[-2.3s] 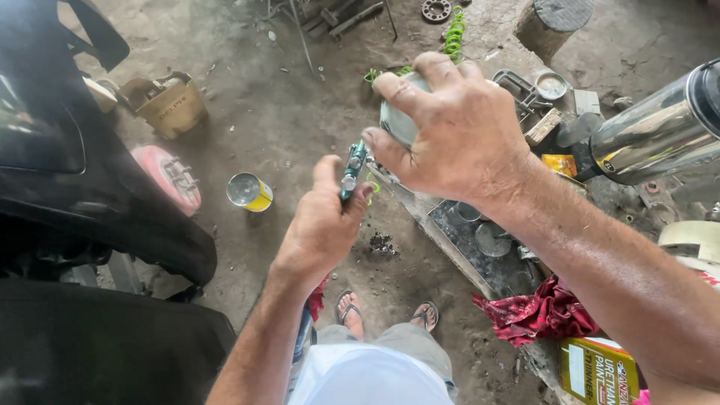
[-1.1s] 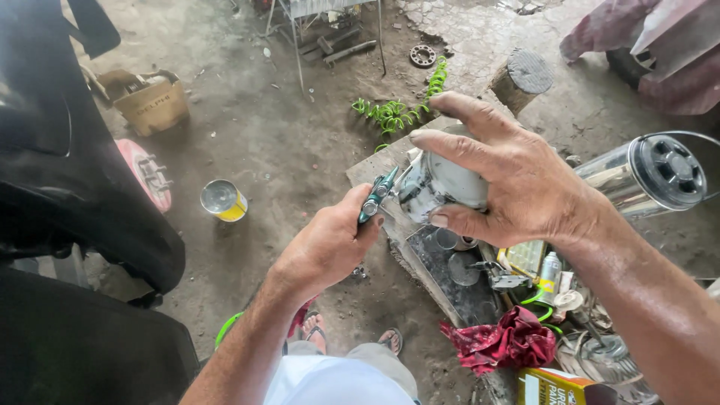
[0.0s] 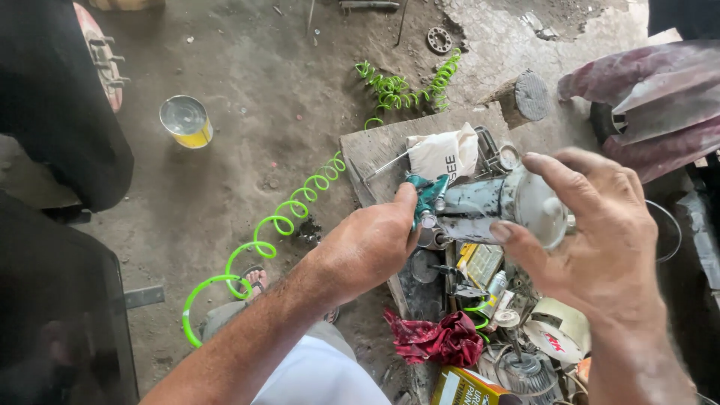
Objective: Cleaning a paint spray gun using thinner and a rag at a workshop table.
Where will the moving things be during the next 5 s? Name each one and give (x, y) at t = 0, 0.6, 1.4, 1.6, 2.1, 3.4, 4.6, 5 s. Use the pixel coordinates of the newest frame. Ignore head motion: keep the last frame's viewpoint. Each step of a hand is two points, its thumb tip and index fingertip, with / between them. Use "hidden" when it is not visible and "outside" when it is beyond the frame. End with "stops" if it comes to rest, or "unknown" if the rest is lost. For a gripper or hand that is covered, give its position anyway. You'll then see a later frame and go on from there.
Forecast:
teal paint spray gun with white cup: (467, 206) (462, 209) (460, 213) (459, 213) (459, 214) (454, 197) (476, 187) (475, 186)
green coiled air hose: (295, 206) (283, 201) (281, 193) (282, 196) (276, 195) (280, 196) (339, 205) (395, 259)
left hand: (418, 223)/(406, 207) (409, 229)/(403, 200) (408, 232)/(402, 193) (407, 231)/(402, 193) (407, 231)/(402, 195) (398, 218)/(398, 179) (422, 213)/(404, 205) (431, 218)/(414, 231)
right hand: (494, 232)/(534, 154) (503, 253)/(519, 164) (535, 268)/(493, 198) (534, 266)/(489, 199) (533, 261)/(489, 189) (489, 169)/(528, 136) (621, 166)/(549, 111) outside/(556, 88)

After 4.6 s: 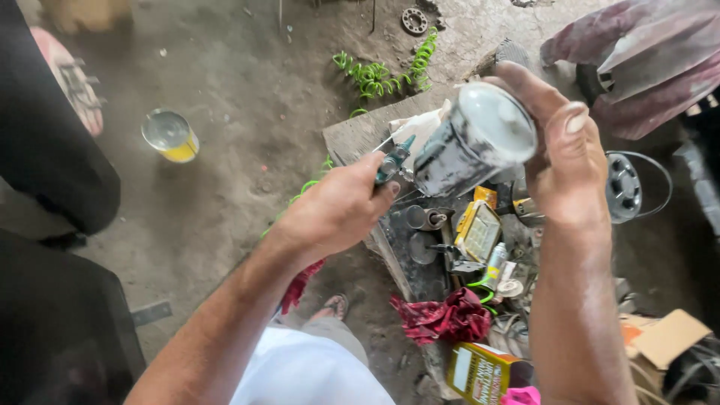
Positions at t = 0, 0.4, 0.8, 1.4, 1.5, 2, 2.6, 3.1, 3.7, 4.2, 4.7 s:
teal paint spray gun with white cup: (444, 155) (444, 155) (508, 172) (452, 190) (434, 183) (389, 195) (394, 196) (385, 197) (386, 201) (391, 204) (382, 204)
green coiled air hose: (309, 189) (367, 238) (391, 243) (295, 198) (287, 198) (303, 213) (261, 190) (280, 191) (265, 204) (259, 206) (241, 203)
left hand: (395, 188)/(377, 182) (401, 192)/(385, 208) (417, 201)/(396, 219) (395, 218)/(394, 172) (384, 216)/(374, 166) (379, 215)/(374, 211) (396, 219)/(380, 213) (382, 216)/(376, 218) (382, 219)/(379, 218) (378, 215)/(377, 218) (375, 213)/(374, 216)
right hand: (580, 116)/(512, 66) (689, 77)/(517, 40) outside/(561, 50) (462, 210)/(505, 122) (447, 201)/(494, 118) (413, 220)/(404, 161) (409, 180)/(442, 155) (388, 198)/(395, 164) (378, 224)/(396, 166) (395, 203)/(422, 160) (388, 235)/(403, 172)

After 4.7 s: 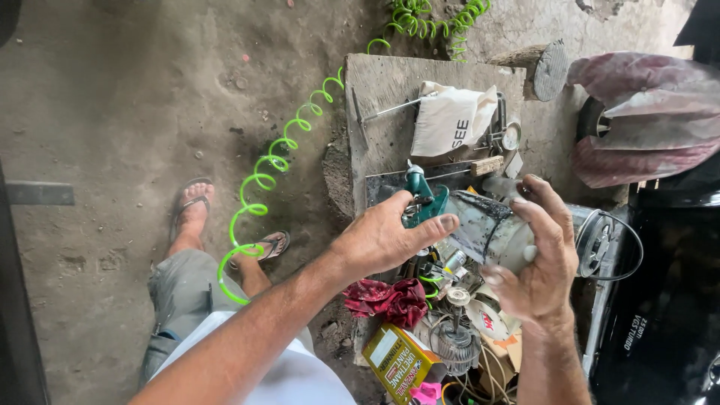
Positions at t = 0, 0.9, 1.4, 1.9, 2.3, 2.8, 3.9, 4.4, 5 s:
teal paint spray gun with white cup: (464, 219) (449, 200) (488, 191) (472, 215) (471, 206) (457, 176) (405, 202) (430, 187) (444, 185)
red rag: (387, 300) (387, 300) (387, 300) (387, 300) (387, 300) (387, 300) (409, 317) (421, 339) (452, 202)
green coiled air hose: (281, 152) (288, 146) (275, 148) (282, 147) (305, 159) (333, 162) (439, 242) (442, 258) (367, 289)
left hand: (451, 226)/(425, 213) (436, 208)/(406, 196) (468, 231)/(445, 201) (456, 215)/(441, 223) (455, 219)/(442, 210) (435, 196)/(423, 191) (399, 196)/(401, 220) (412, 189)/(424, 218) (365, 186)/(365, 212)
right hand: (485, 275)/(517, 201) (517, 200)/(523, 179) (641, 217)/(572, 141) (469, 260)/(506, 204) (489, 209)/(520, 182) (495, 162)/(535, 147) (408, 323)/(399, 329) (437, 367)/(440, 355) (468, 252)/(565, 201)

